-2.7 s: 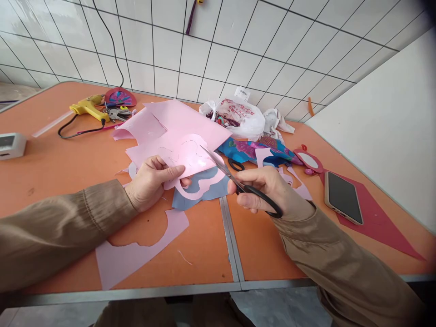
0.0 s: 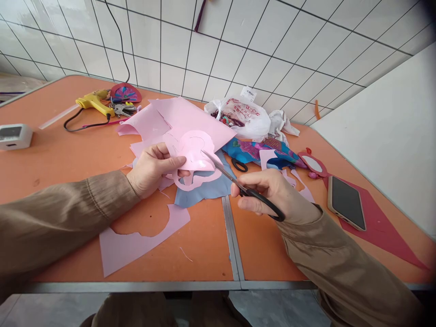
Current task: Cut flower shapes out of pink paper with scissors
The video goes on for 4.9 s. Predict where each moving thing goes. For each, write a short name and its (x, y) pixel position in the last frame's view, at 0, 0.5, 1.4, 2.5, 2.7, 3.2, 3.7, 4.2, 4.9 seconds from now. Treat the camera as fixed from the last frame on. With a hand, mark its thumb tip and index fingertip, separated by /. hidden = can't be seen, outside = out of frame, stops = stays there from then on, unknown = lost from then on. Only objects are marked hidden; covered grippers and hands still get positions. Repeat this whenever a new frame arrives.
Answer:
left hand: (192, 161)/(187, 162) (191, 159)/(186, 162) (190, 161)/(185, 160) (195, 164)/(184, 166) (194, 160)/(185, 165) (195, 162)/(186, 168) (196, 165)/(189, 171) stops
right hand: (227, 207)/(237, 202) (226, 207)/(237, 203) (226, 209)/(237, 203) (235, 207)/(236, 203) (242, 211)/(235, 201) (248, 206)/(236, 200) (241, 206)/(236, 201) (236, 208)/(236, 200) (235, 207)/(237, 200)

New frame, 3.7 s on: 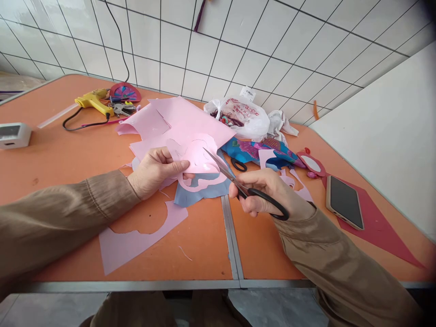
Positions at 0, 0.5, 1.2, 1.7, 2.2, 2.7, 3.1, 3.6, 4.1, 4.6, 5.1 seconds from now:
left hand: (196, 164)/(188, 171) (195, 164)/(189, 168) (195, 164)/(189, 170) (194, 164)/(189, 170) (193, 163)/(188, 162) (192, 164)/(183, 164) stops
right hand: (240, 206)/(235, 200) (235, 208)/(235, 200) (234, 207)/(236, 200) (232, 206)/(236, 201) (231, 214)/(236, 203) (231, 213)/(236, 205) stops

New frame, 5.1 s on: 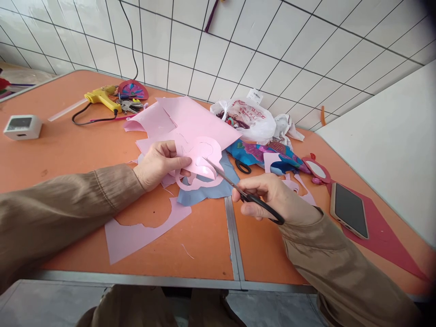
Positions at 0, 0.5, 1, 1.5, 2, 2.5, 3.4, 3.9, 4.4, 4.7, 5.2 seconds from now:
black-handled scissors: (242, 191) (249, 190) (271, 163) (260, 153) (252, 155) (253, 158) (239, 160) (239, 159) (254, 154) (254, 167) (242, 156)
pink paper flower cutout: (199, 162) (196, 155) (201, 154) (210, 167) (212, 171) (211, 167) (208, 166) (205, 163) (205, 164) (204, 161) (213, 175)
left hand: (196, 162)/(186, 162) (193, 156)/(188, 159) (197, 156)/(191, 163) (203, 169)/(194, 176) (209, 174)/(198, 179) (207, 169)/(195, 172) (204, 164)/(195, 170) (202, 161)/(192, 170) (201, 164)/(192, 170) (201, 162)/(193, 166) (213, 176)/(205, 177)
right hand: (232, 215)/(236, 207) (244, 215)/(243, 205) (273, 169)/(256, 174) (232, 175)/(239, 159) (226, 177)/(225, 162) (231, 169)/(228, 158) (214, 181)/(222, 157) (214, 179)/(219, 161) (239, 163)/(236, 157) (249, 179)/(236, 173) (221, 174)/(225, 154)

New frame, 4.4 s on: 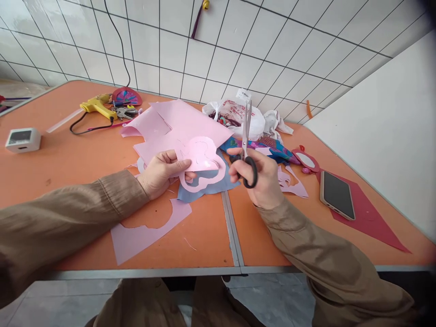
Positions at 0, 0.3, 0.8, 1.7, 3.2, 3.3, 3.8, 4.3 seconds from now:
black-handled scissors: (245, 150) (243, 161) (234, 153) (240, 154) (231, 157) (229, 156) (227, 170) (214, 178)
pink paper flower cutout: (201, 163) (200, 160) (209, 172) (214, 172) (206, 165) (205, 164) (211, 162) (210, 157)
left hand: (197, 162)/(189, 170) (196, 161)/(190, 165) (208, 173)/(201, 175) (209, 187)/(221, 172) (199, 166)/(195, 174) (196, 159)/(193, 168) (198, 164)/(195, 176) (206, 141)/(204, 154)
right hand: (231, 160)/(229, 154) (240, 173)/(229, 169) (216, 170)/(219, 152) (212, 167)/(217, 154) (212, 168)/(220, 152) (215, 172)/(221, 158) (217, 174)/(217, 172) (211, 175)/(213, 167)

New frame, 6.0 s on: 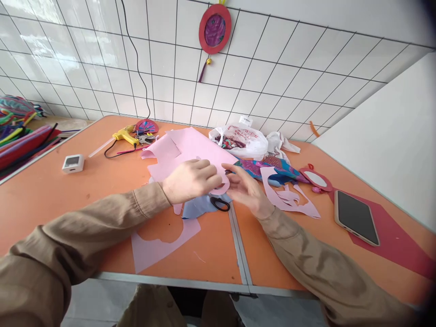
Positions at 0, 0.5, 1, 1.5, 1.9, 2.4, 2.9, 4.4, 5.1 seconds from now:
pink paper flower cutout: (218, 180) (223, 184) (230, 170) (223, 179) (221, 183) (221, 184) (224, 184) (219, 183) (221, 178)
left hand: (217, 176)/(210, 183) (220, 187)/(214, 191) (213, 158)/(203, 143) (221, 181)/(218, 175) (223, 186)/(211, 182) (224, 184)/(212, 182) (220, 186)/(213, 182) (229, 190)/(220, 193) (227, 181)/(215, 193)
right hand: (226, 190)/(222, 166) (220, 192)/(215, 178) (233, 174)/(233, 168) (228, 177)/(226, 174) (221, 183)/(221, 186) (219, 185)/(222, 172) (218, 185)/(221, 188) (219, 183)/(221, 189) (236, 170)/(228, 173)

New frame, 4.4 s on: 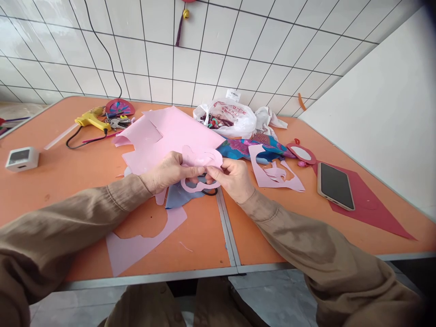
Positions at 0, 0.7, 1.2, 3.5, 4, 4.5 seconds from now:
black-handled scissors: (204, 186) (204, 186) (204, 180) (263, 38) (228, 78) (218, 82)
pink paper flower cutout: (203, 167) (205, 162) (199, 158) (180, 94) (183, 99) (186, 100)
left hand: (213, 174)/(204, 178) (210, 164)/(198, 179) (191, 133)/(192, 165) (186, 97)/(179, 109) (185, 105)/(173, 118) (195, 112)/(189, 109)
right hand: (203, 167)/(206, 173) (220, 151)/(212, 156) (198, 191)/(196, 184) (277, 109)/(240, 123) (244, 125)/(224, 141) (227, 129)/(214, 144)

